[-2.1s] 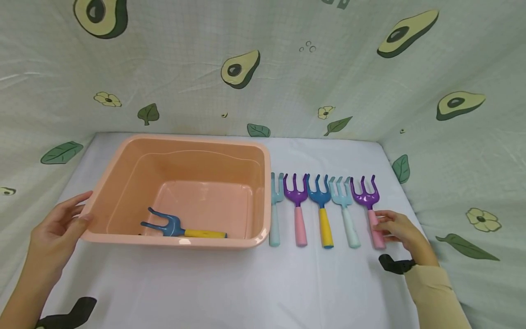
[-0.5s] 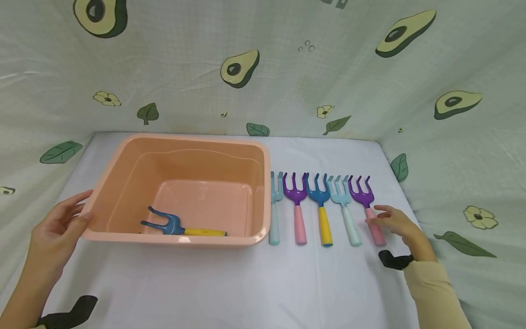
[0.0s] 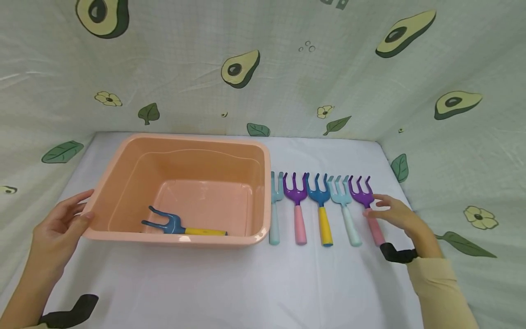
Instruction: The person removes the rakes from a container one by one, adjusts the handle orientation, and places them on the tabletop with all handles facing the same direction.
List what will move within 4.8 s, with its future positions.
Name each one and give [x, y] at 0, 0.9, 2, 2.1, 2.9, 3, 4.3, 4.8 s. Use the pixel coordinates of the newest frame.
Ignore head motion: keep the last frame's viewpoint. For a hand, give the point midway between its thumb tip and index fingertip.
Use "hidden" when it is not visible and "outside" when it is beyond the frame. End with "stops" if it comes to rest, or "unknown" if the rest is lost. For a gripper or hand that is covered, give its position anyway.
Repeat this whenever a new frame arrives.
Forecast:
right hand: [374, 206] [336, 177] [255, 156] [243, 157] [193, 184] [190, 188] [193, 236] [198, 243]

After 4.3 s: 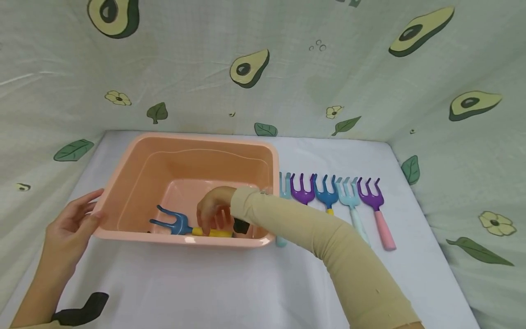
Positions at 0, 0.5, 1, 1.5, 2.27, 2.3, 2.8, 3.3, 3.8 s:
blue rake with yellow handle: [193, 231] [192, 233] [191, 231] [186, 227] [176, 212] [175, 211] [168, 191] [167, 167] [209, 148]
right hand: [201, 236] [205, 244] [208, 241] [205, 236] [197, 220] [196, 219] [189, 204] [188, 185] [229, 170]

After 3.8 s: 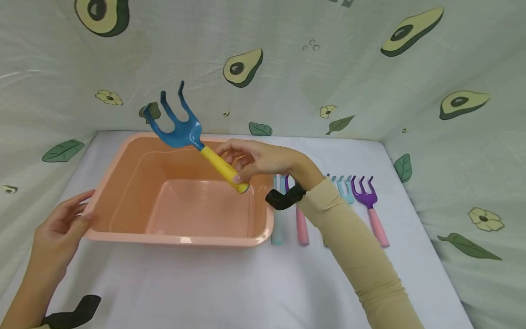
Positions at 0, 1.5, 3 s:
blue rake with yellow handle: [202, 148] [384, 187] hidden
right hand: [223, 170] [391, 209] unknown

